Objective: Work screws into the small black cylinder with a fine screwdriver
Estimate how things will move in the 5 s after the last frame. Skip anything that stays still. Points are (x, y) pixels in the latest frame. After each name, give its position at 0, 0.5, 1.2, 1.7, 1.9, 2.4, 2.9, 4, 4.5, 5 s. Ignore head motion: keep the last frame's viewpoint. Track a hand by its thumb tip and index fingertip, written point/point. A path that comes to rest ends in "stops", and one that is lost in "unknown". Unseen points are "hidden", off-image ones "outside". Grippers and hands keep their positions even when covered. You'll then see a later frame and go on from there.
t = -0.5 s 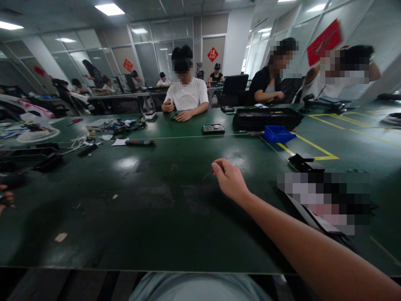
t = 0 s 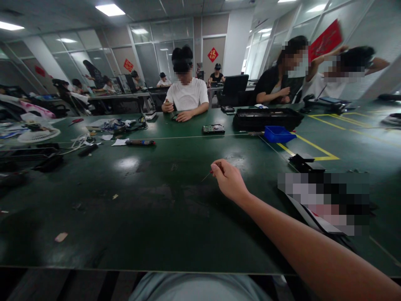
fine screwdriver with red handle: (211, 172) (210, 172) (210, 172) (211, 174) (212, 173) (212, 167) (212, 166) (213, 166) (216, 165) (213, 166)
small black cylinder: hidden (63, 157) (196, 173) (195, 179) (194, 177) (195, 173) stops
right hand: (213, 164)/(211, 169) (212, 165)/(210, 169) (213, 165)/(211, 170) (211, 164)/(212, 170) (214, 163)/(214, 170) (217, 163)/(214, 163) (214, 162)/(217, 171) (220, 159)/(215, 162) (224, 156)/(220, 161) (215, 160)/(218, 168)

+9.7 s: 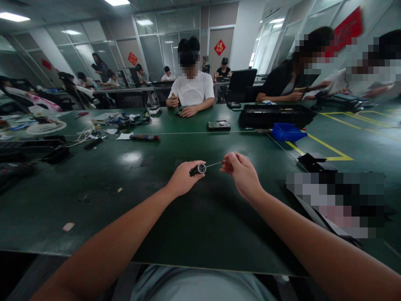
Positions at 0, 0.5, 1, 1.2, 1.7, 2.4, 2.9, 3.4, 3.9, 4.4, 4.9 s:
right hand: (228, 152)/(225, 158) (230, 153)/(226, 158) (222, 155)/(226, 164) (221, 157)/(225, 165) (226, 157)/(221, 162) (231, 151)/(226, 158) (232, 154)/(227, 156) (229, 153)/(226, 156) (221, 161)/(222, 163) (224, 157)/(221, 159) (233, 150)/(228, 159)

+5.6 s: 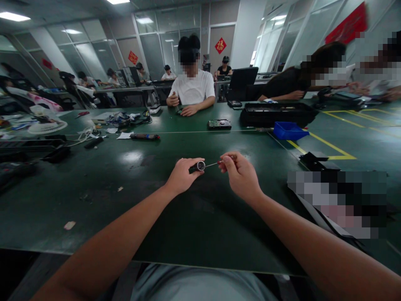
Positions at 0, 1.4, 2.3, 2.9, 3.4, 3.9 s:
small black cylinder: (198, 166) (198, 168) (198, 168) (198, 169) (195, 164) (202, 177)
left hand: (203, 171)/(205, 160) (203, 173)/(205, 162) (203, 174)/(205, 163) (203, 174)/(204, 164) (202, 169)/(202, 158) (209, 180)/(211, 174)

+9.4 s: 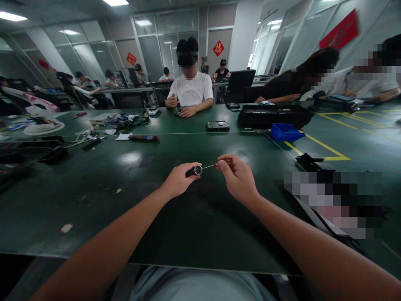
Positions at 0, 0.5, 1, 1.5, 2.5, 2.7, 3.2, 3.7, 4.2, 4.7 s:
right hand: (219, 161)/(217, 161) (214, 166)/(218, 170) (216, 165)/(212, 169) (217, 167)/(212, 163) (225, 154)/(223, 161) (226, 155)/(223, 159) (216, 161)/(222, 170) (214, 168)/(213, 168) (218, 164)/(211, 163) (217, 166)/(212, 162)

